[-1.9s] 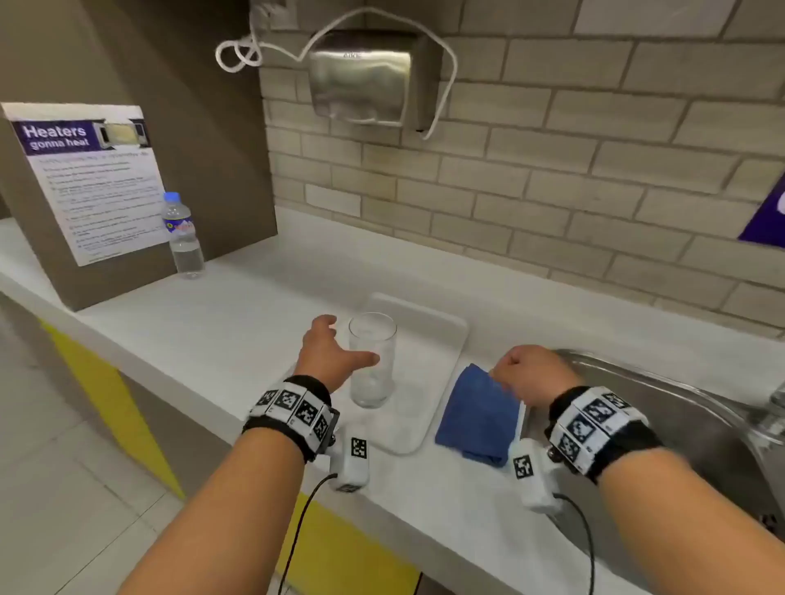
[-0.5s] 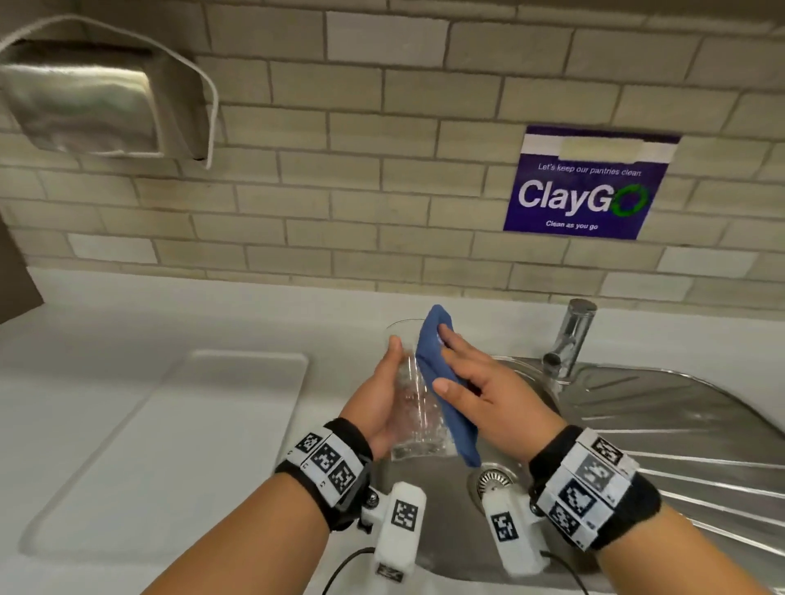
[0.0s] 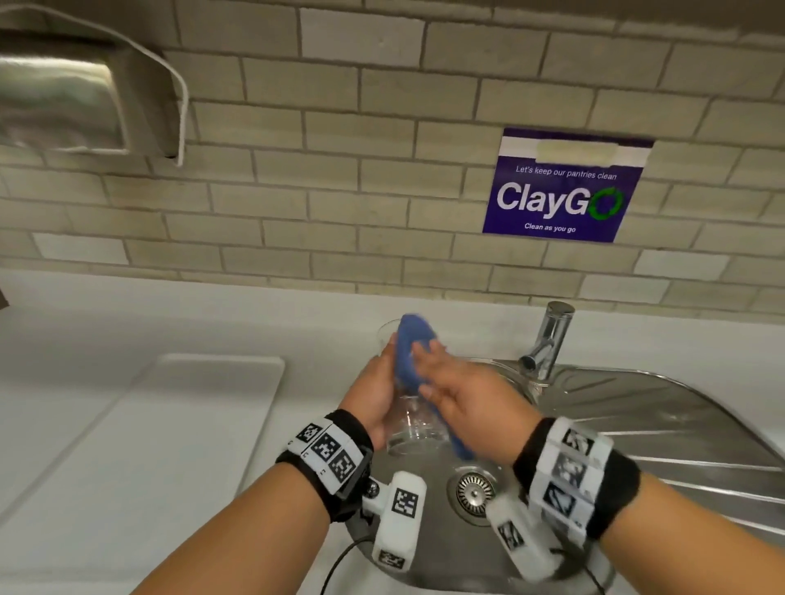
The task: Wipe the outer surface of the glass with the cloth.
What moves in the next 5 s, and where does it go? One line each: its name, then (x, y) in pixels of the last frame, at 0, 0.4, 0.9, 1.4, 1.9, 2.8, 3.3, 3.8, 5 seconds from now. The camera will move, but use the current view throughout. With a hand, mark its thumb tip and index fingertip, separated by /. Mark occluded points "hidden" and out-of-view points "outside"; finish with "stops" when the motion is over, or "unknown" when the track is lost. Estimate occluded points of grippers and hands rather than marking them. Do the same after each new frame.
clear drinking glass: (408, 388) (410, 394) (419, 390) (388, 371) (402, 372) (417, 406) (423, 403) (411, 393) (390, 377)
blue cloth: (423, 372) (426, 384) (444, 373) (434, 413) (441, 395) (417, 357) (433, 354) (437, 386) (422, 408)
left hand: (408, 341)/(440, 357) (407, 343)/(431, 360) (406, 336)/(430, 355) (389, 326)/(365, 327) (403, 330)/(385, 325) (442, 414)/(440, 373) (451, 402)/(440, 366) (397, 347)/(426, 365) (405, 350)/(387, 335)
right hand: (424, 382)/(408, 344) (432, 391)/(413, 356) (445, 369)/(430, 335) (433, 415)/(416, 394) (435, 383)/(423, 361) (434, 391)/(407, 350) (443, 367)/(430, 337) (429, 383)/(417, 365) (418, 373)/(411, 368)

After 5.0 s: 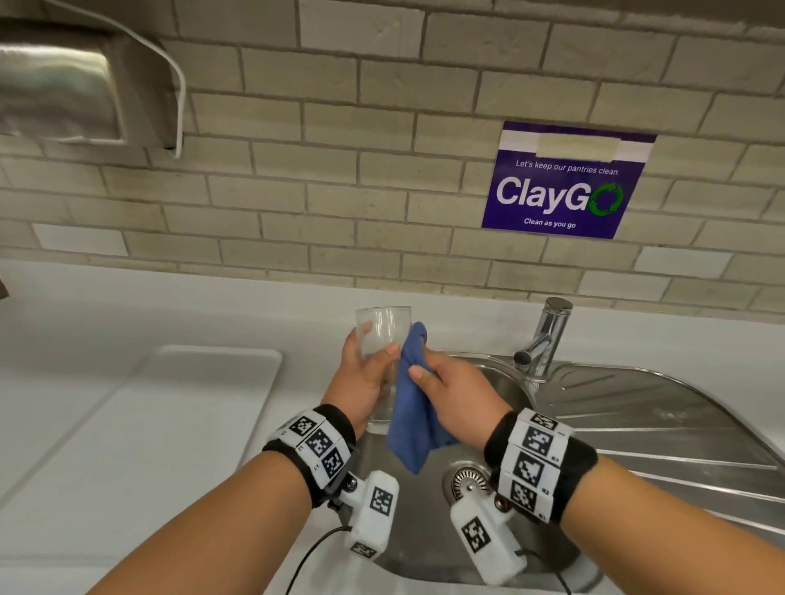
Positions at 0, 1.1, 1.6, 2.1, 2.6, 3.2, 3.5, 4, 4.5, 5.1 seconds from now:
clear drinking glass: (384, 369) (396, 374) (391, 374) (388, 375) (408, 377) (407, 380) (410, 381) (407, 367) (395, 357) (392, 373)
blue cloth: (415, 400) (426, 372) (419, 364) (422, 384) (434, 355) (437, 366) (442, 363) (435, 351) (429, 387) (424, 373)
left hand: (400, 342)/(382, 328) (404, 346)/(407, 339) (391, 343)/(399, 348) (384, 340)/(399, 355) (433, 378)/(427, 366) (416, 364)/(431, 366) (423, 370)/(438, 371) (419, 362)/(431, 363) (398, 336)/(420, 352) (400, 349)/(423, 358)
right hand: (411, 365)/(405, 360) (428, 339)/(424, 316) (421, 360)/(409, 327) (423, 392)/(403, 362) (434, 354)/(428, 312) (437, 355)/(430, 327) (440, 350)/(430, 332) (433, 346)/(423, 322) (426, 390)/(413, 351) (422, 373)/(410, 345)

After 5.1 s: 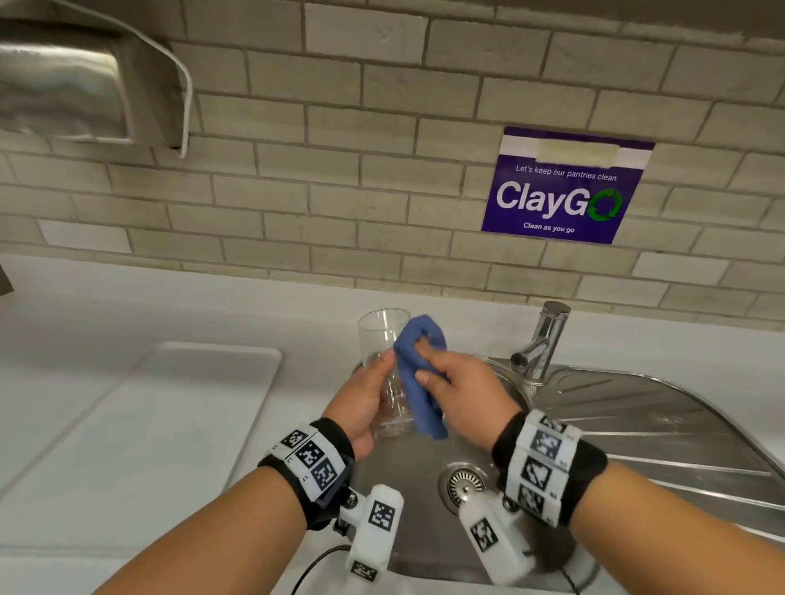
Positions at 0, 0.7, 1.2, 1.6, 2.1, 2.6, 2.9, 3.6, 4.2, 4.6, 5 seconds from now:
clear drinking glass: (390, 372) (415, 380) (407, 403) (413, 393) (412, 394) (404, 369) (402, 367) (401, 373) (414, 379) (407, 383) (418, 401)
blue cloth: (421, 372) (440, 338) (444, 356) (445, 354) (421, 343) (438, 370) (436, 363) (434, 374) (442, 358) (436, 369) (444, 370)
left hand: (398, 347)/(421, 358) (442, 400)/(444, 377) (427, 424)/(441, 388) (436, 406)/(436, 386) (437, 398)/(440, 388) (425, 368)/(426, 368) (417, 358)/(413, 339) (422, 386)/(405, 339) (430, 386)/(414, 347) (412, 359)/(431, 372) (424, 379)/(444, 387)
right hand: (419, 371)/(408, 344) (440, 326)/(432, 303) (440, 349)/(429, 329) (439, 340)/(432, 322) (430, 366)/(406, 331) (437, 362)/(425, 338) (434, 354)/(422, 329) (436, 368)/(421, 358) (438, 342)/(429, 347) (434, 356)/(425, 364) (445, 359)/(431, 351)

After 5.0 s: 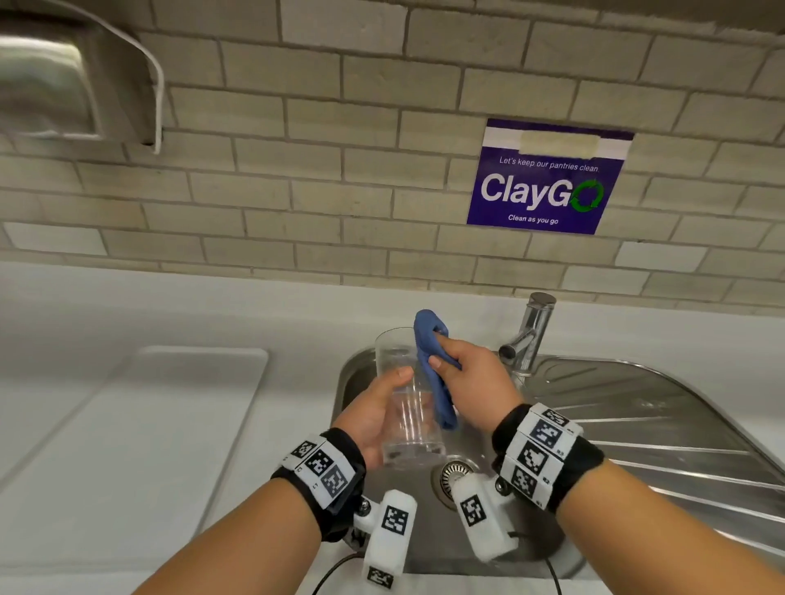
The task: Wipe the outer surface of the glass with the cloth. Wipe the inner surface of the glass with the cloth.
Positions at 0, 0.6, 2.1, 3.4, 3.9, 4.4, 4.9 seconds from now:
clear drinking glass: (407, 397) (400, 377) (400, 397) (400, 409) (390, 383) (406, 391) (375, 368)
blue cloth: (433, 366) (439, 384) (427, 371) (413, 367) (423, 426) (434, 359) (411, 403)
left hand: (413, 375)/(434, 383) (387, 346)/(417, 366) (425, 428)/(400, 355) (424, 439)/(411, 379) (409, 414)/(404, 363) (426, 431)/(409, 361) (391, 382)/(386, 350)
right hand: (433, 354)/(419, 347) (442, 365)/(426, 360) (422, 361)/(412, 317) (427, 405)/(383, 386) (423, 416)/(403, 390) (440, 367)/(410, 338) (414, 409)/(389, 376)

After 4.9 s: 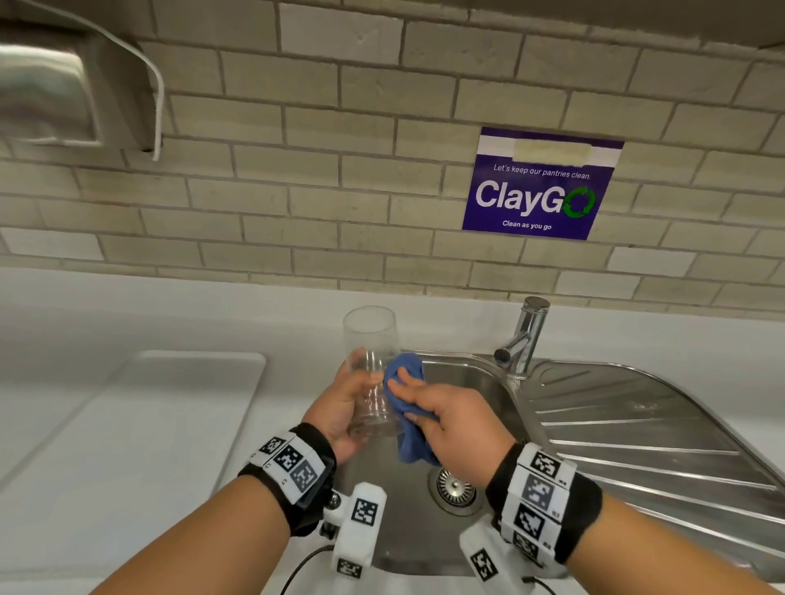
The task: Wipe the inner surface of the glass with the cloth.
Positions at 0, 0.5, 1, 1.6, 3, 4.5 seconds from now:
clear drinking glass: (373, 371) (397, 375) (384, 358) (404, 359) (412, 391) (409, 393)
blue cloth: (408, 405) (429, 374) (428, 394) (439, 431) (444, 355) (436, 343)
left hand: (388, 384)/(384, 352) (401, 353)/(416, 363) (400, 346)/(396, 349) (432, 396)/(409, 339) (446, 412)/(413, 367) (417, 434)/(392, 336)
right hand: (411, 410)/(386, 378) (430, 373)/(422, 329) (424, 385)/(411, 371) (449, 390)/(424, 396) (438, 333)/(437, 311) (426, 354)/(417, 316)

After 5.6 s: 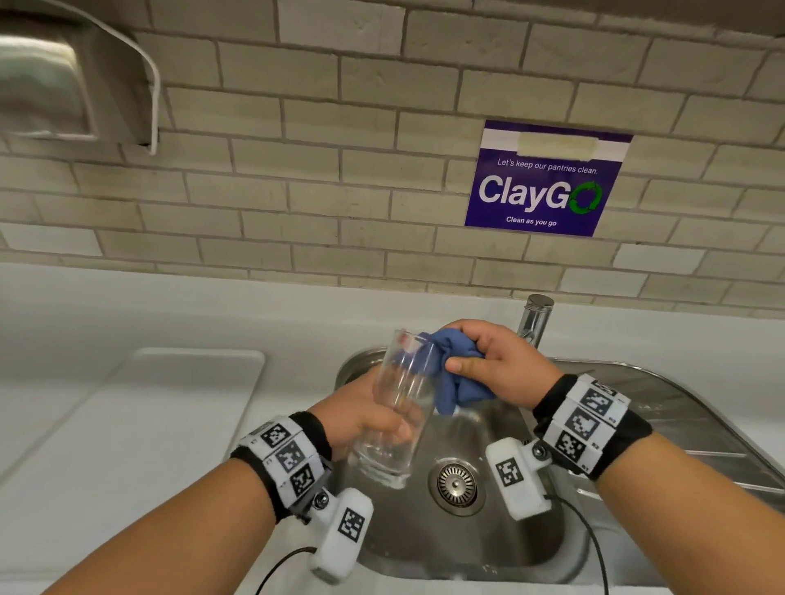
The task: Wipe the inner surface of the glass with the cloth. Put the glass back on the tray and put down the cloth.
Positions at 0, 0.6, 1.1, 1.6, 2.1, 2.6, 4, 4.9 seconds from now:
clear drinking glass: (397, 409) (401, 401) (400, 401) (412, 404) (407, 366) (397, 359) (373, 362) (399, 371)
blue cloth: (453, 369) (451, 354) (444, 354) (454, 358) (430, 339) (429, 358) (395, 377) (449, 431)
left hand: (414, 437)/(428, 388) (425, 414)/(433, 374) (434, 403)/(427, 367) (443, 401)/(437, 367) (444, 403)/(395, 352) (425, 403)/(414, 358) (377, 325)/(407, 331) (335, 320)/(402, 360)
right hand: (442, 361)/(429, 346) (442, 347)/(428, 330) (430, 338)/(420, 325) (441, 341)/(430, 332) (426, 328)/(421, 326) (428, 342)/(415, 332) (416, 447)/(381, 392) (438, 383)/(424, 398)

